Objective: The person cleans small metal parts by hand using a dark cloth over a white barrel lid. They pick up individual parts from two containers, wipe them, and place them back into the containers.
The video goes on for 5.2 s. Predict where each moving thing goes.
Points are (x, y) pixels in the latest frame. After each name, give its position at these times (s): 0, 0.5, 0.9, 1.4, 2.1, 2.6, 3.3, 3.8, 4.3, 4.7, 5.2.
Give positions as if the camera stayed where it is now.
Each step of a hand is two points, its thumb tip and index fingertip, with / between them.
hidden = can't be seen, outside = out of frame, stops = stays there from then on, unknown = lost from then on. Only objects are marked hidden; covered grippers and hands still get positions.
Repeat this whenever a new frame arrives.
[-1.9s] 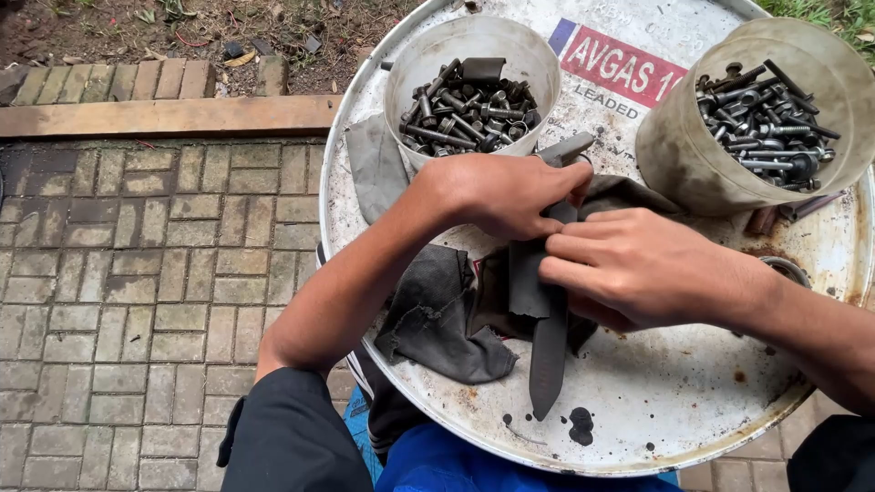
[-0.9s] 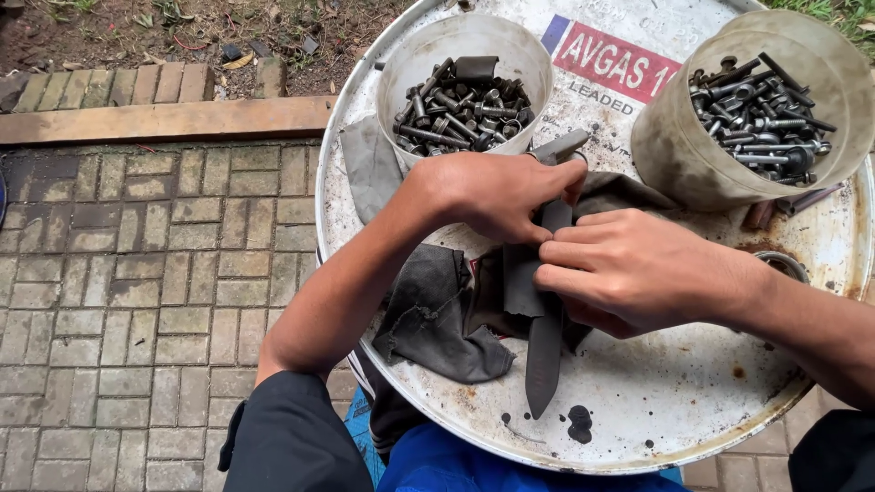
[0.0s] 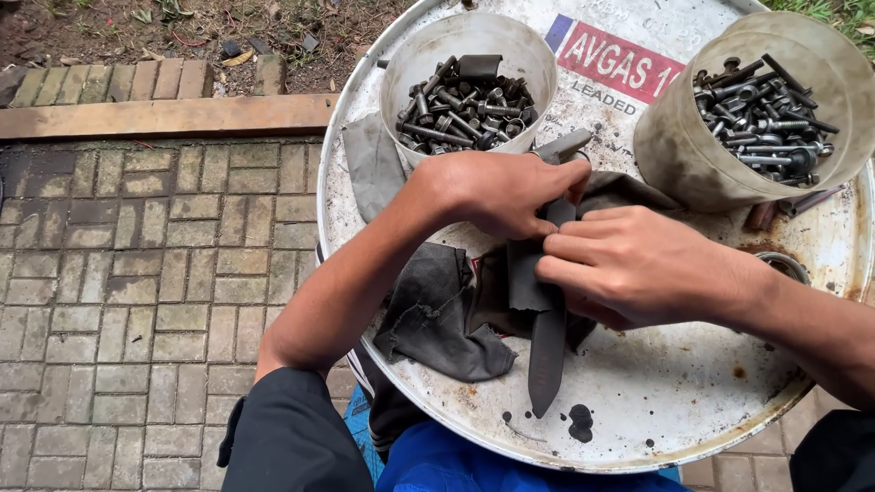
right hand: (558, 284)/(567, 280) (556, 278)/(568, 272) (555, 284)/(557, 275) (558, 284)/(561, 274) (562, 293)/(568, 290) (568, 274)/(567, 264) (560, 289)/(564, 282) (570, 271)/(564, 258) (556, 298)/(567, 294) (562, 283)/(563, 278) (560, 280)/(562, 275)

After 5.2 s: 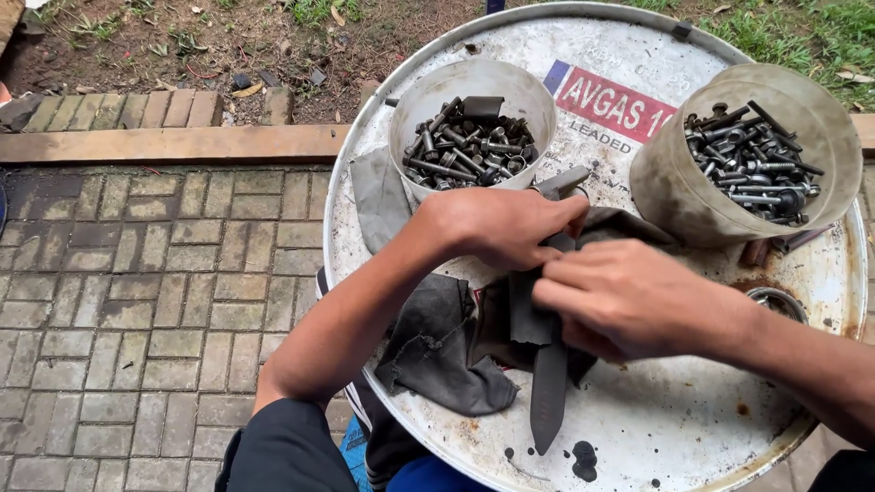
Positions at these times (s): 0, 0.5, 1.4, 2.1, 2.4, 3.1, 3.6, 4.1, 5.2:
left hand: (555, 257)/(557, 236) (553, 254)/(558, 236) (568, 269)/(565, 239) (561, 265)/(565, 239) (564, 267)/(566, 237) (562, 257)/(557, 239) (552, 297)/(559, 241) (557, 280)/(580, 244) (559, 256)/(585, 241)
right hand: (561, 313)/(562, 308) (564, 303)/(565, 296) (556, 338)/(565, 333) (560, 326)/(566, 319) (554, 332)/(569, 326) (565, 298)/(570, 298) (573, 299)/(571, 297) (574, 298)/(579, 303) (571, 312)/(572, 305)

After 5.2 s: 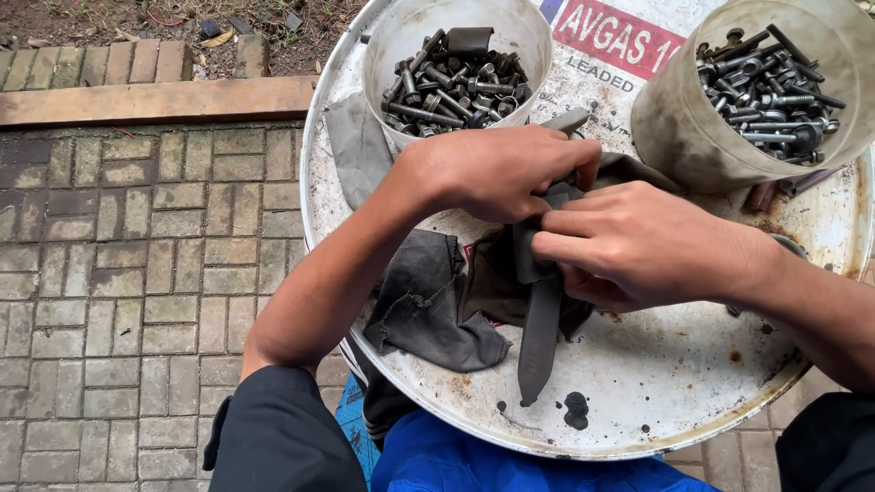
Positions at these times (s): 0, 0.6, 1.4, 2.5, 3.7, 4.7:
left hand: (553, 208)/(580, 191) (548, 211)/(580, 191) (539, 203)/(566, 194) (535, 203)/(569, 195) (536, 201)/(570, 196) (546, 201)/(572, 197)
right hand: (564, 267)/(565, 259) (556, 272)/(559, 266) (565, 248)/(558, 237) (561, 253)/(552, 240) (564, 265)/(558, 248) (563, 265)/(558, 250)

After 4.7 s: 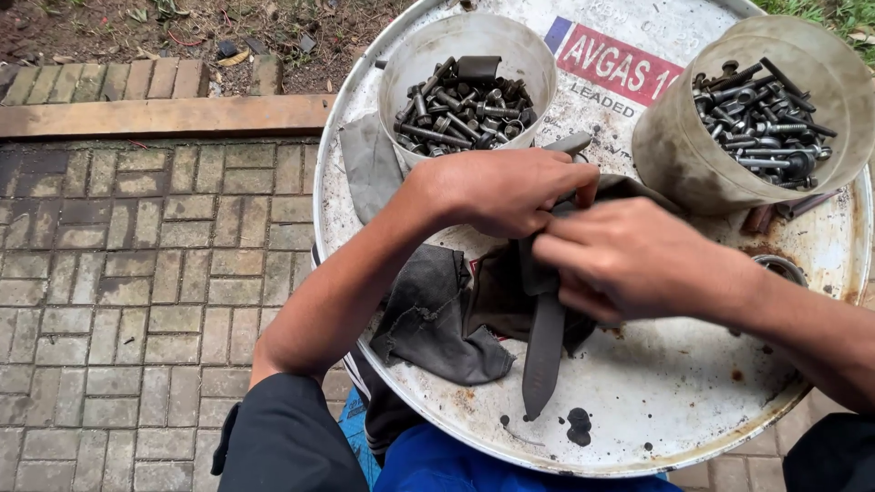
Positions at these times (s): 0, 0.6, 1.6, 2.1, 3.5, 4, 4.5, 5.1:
right hand: (564, 277)/(559, 262) (559, 293)/(563, 279) (564, 284)/(561, 267) (565, 269)/(556, 254) (561, 298)/(559, 284) (567, 254)/(554, 235) (560, 296)/(563, 280) (562, 293)/(564, 279)

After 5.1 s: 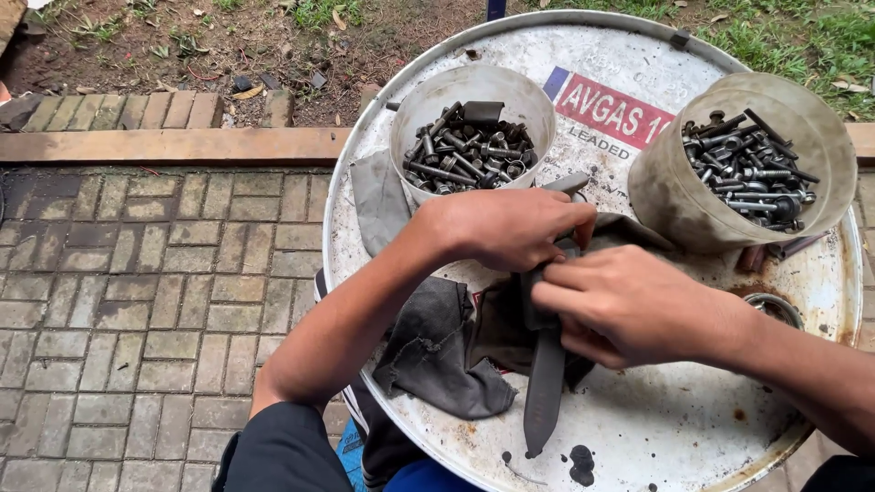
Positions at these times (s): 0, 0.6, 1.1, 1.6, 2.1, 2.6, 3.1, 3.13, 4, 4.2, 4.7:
left hand: (555, 254)/(577, 245) (545, 248)/(563, 245) (546, 250)/(562, 247) (551, 251)/(577, 246) (539, 248)/(567, 247) (556, 255)/(576, 245) (540, 247)/(564, 250) (542, 248)/(563, 249) (562, 258)/(576, 249) (545, 250)/(560, 247) (546, 253)/(562, 248)
right hand: (563, 327)/(565, 313) (567, 309)/(557, 289) (564, 307)/(560, 287) (566, 323)/(566, 304) (570, 294)/(556, 271) (564, 326)/(565, 312) (570, 292)/(557, 274) (569, 296)/(556, 276) (564, 322)/(561, 310) (567, 308)/(562, 296) (570, 307)/(555, 284)

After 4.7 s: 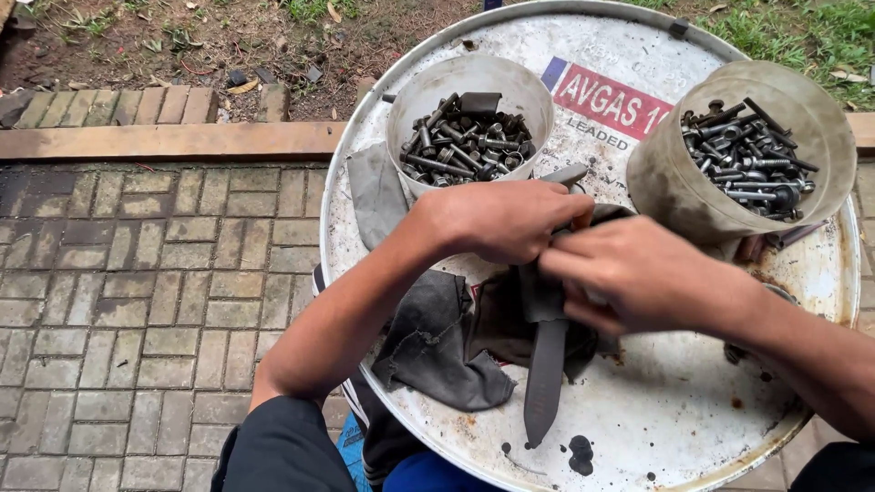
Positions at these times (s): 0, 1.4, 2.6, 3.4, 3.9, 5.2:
right hand: (569, 298)/(554, 275) (569, 301)/(568, 283) (570, 299)/(568, 285) stops

